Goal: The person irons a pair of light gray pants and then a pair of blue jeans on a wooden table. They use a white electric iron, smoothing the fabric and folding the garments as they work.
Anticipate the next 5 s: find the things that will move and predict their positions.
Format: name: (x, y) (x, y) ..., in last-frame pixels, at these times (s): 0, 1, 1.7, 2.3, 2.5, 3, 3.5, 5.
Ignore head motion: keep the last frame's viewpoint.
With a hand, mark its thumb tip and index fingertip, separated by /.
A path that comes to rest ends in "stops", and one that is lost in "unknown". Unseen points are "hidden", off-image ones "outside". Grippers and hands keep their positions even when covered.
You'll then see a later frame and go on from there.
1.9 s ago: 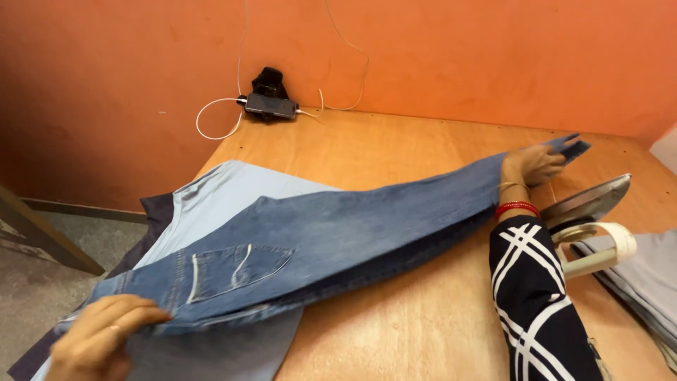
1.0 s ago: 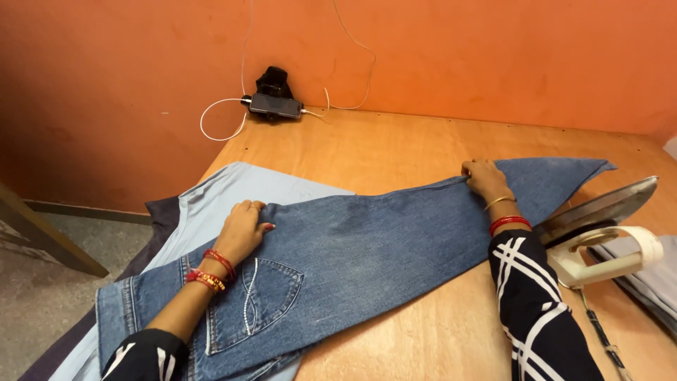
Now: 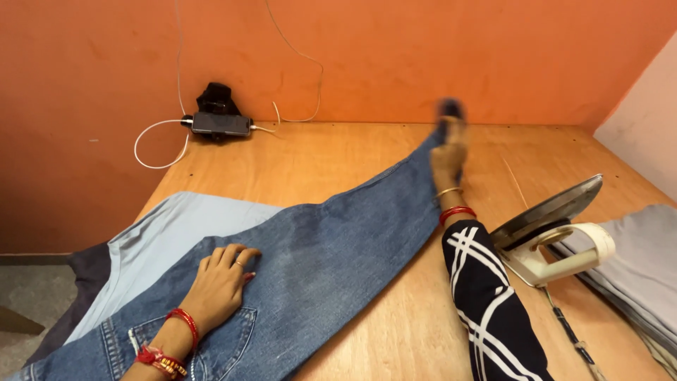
blue jeans: (296, 270) (287, 298) stops
white electric iron: (552, 233) (552, 233) (552, 233) (542, 232) (530, 227) (389, 264) (388, 231) (453, 212)
left hand: (251, 273)/(258, 253) (250, 275)/(257, 257) (284, 317)/(293, 287) (315, 293)/(296, 240) (316, 293)/(296, 238) (315, 288)/(295, 237) stops
right hand: (442, 146)/(447, 124) (390, 186)/(401, 170) (500, 298)/(483, 280) (552, 246)/(559, 237) (532, 233)/(534, 225) (354, 240)/(371, 239) (363, 203)/(379, 206) (429, 180)/(444, 190)

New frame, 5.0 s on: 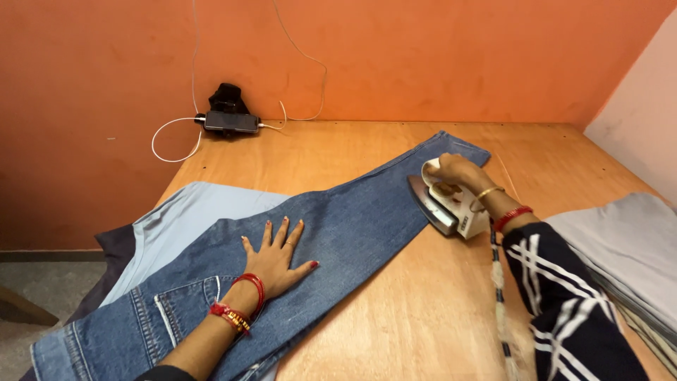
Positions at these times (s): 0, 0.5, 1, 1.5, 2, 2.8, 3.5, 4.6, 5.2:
blue jeans: (291, 252) (291, 252) (291, 252) (291, 252) (291, 252) (290, 259) (311, 269) (334, 252) (322, 250)
white electric iron: (449, 201) (418, 259) (410, 202) (427, 227) (441, 210) (606, 254) (619, 240) (616, 240) (611, 244)
left hand: (315, 265)/(300, 222) (322, 277)/(312, 243) (325, 319)/(325, 272) (321, 310)/(332, 276) (331, 296)/(351, 276) (440, 198)/(445, 187) (501, 252)/(518, 238) (486, 167)/(495, 161) (483, 170)/(493, 164)
right hand: (426, 171)/(441, 181) (389, 229)/(400, 230) (388, 173)/(402, 181) (413, 205)/(420, 203) (429, 185)/(437, 182) (646, 222)/(631, 223) (664, 206)/(657, 211) (654, 209)/(646, 211) (641, 212)/(628, 209)

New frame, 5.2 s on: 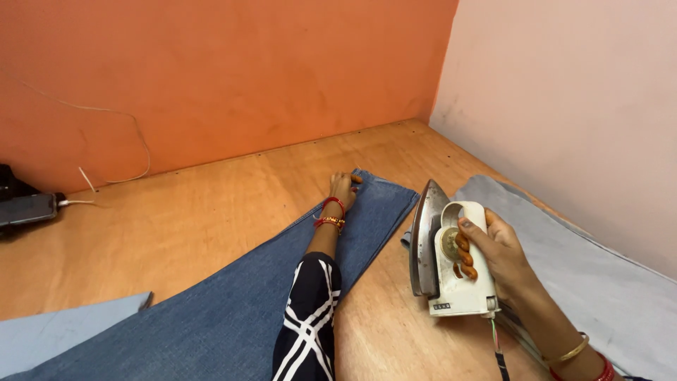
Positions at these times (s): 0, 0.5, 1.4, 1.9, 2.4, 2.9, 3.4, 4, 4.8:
blue jeans: (169, 355) (148, 369) stops
white electric iron: (453, 254) (456, 255) (445, 267) (306, 301) (326, 241) (335, 244) (367, 229) (374, 200) (323, 302)
left hand: (350, 189)/(357, 181) (401, 219)/(391, 213) (305, 304)/(302, 267) (239, 379)/(230, 324) outside/(240, 331) outside/(242, 328) outside/(243, 325) outside/(237, 329) outside/(229, 322)
right hand: (464, 221)/(456, 217) (472, 219)/(468, 222) (455, 224)/(451, 227) (288, 245)/(299, 251) (316, 196)/(317, 207) (325, 201)/(331, 210) (360, 189)/(365, 201) (364, 161)/(372, 168) (291, 266)/(298, 265)

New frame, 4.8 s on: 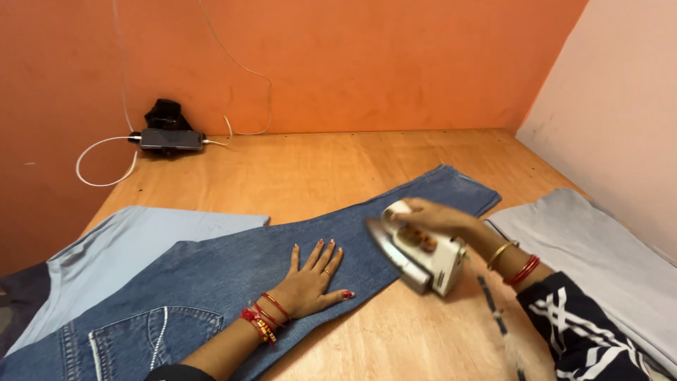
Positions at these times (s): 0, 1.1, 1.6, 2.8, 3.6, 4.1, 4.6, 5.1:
blue jeans: (243, 280) (257, 281) (266, 300) stops
white electric iron: (416, 251) (424, 234) (395, 248) (383, 272) (381, 259) (319, 321) (233, 295) (233, 254)
left hand: (349, 294)/(337, 249) (352, 292)/(335, 246) outside/(273, 336) outside outside outside outside outside/(209, 380)
right hand: (396, 215)/(397, 217) (402, 205)/(405, 204) (371, 218)/(377, 217) (364, 271)/(349, 254) (364, 258)/(350, 246) (296, 312)/(291, 294) (188, 277)/(210, 255) (199, 231)/(215, 217)

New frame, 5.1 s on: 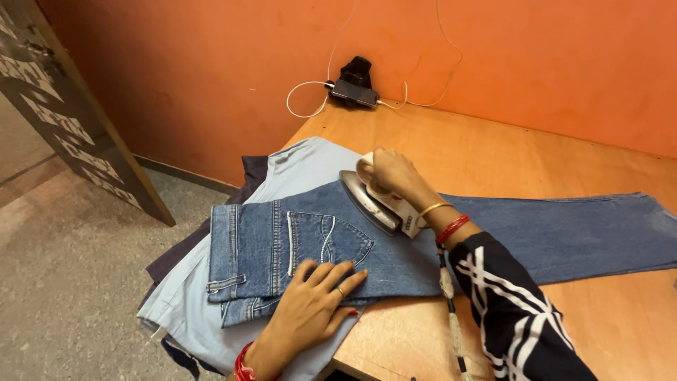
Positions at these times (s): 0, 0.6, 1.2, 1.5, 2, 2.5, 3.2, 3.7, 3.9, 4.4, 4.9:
blue jeans: (407, 241) (407, 241) (407, 241) (407, 241) (407, 241) (407, 241) (433, 239) (503, 231) (531, 221) (531, 220) (534, 226)
white electric iron: (383, 199) (487, 237) (601, 254) (597, 257) (496, 254) (599, 254) outside outside outside outside (595, 255)
left hand: (355, 312)/(360, 274) (356, 311)/(366, 270) (348, 322)/(364, 276) (345, 315)/(363, 272) (289, 292)/(323, 261) (230, 314)/(231, 266) (265, 171)/(275, 151) (624, 83)/(633, 82) (663, 160)/outside (590, 286)/(601, 248) (494, 289)/(503, 262)
right hand: (365, 171)/(378, 165) (467, 208)/(480, 196) (587, 214)/(609, 223) (577, 223)/(595, 231) (473, 222)/(490, 216) (584, 215)/(603, 227) outside outside outside outside (597, 221)/(594, 215)

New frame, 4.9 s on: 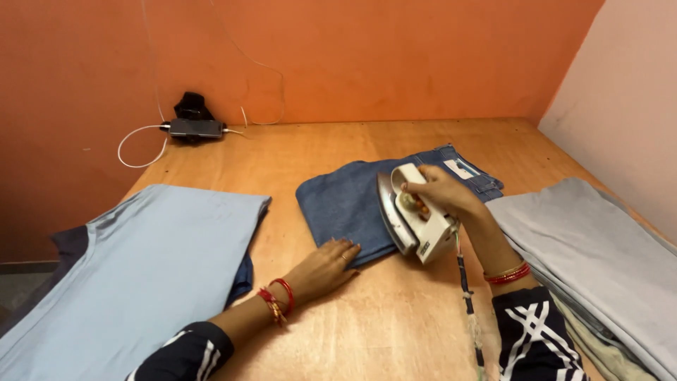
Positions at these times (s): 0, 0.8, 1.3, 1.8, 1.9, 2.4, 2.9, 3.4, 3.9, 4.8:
blue jeans: (381, 203) (371, 245) stops
white electric iron: (415, 214) (380, 255) (342, 241) (349, 250) (358, 262) (339, 280) (323, 268) (363, 319) (372, 251) (429, 221)
left hand: (354, 272)/(356, 245) (359, 348)/(349, 335) (281, 255)/(281, 248) (288, 255)/(280, 263) (287, 255)/(278, 262) (275, 252)/(276, 250) (261, 245)/(264, 239) (286, 258)/(286, 243) (307, 281)/(300, 258) (305, 296)/(332, 281)
right hand: (405, 186)/(407, 181) (367, 229)/(363, 221) (326, 209)/(335, 207) (331, 226)/(333, 224) (338, 241)/(341, 238) (318, 251)/(323, 251) (303, 240)/(308, 241) (336, 289)/(344, 287) (354, 219)/(366, 219) (414, 191)/(429, 207)

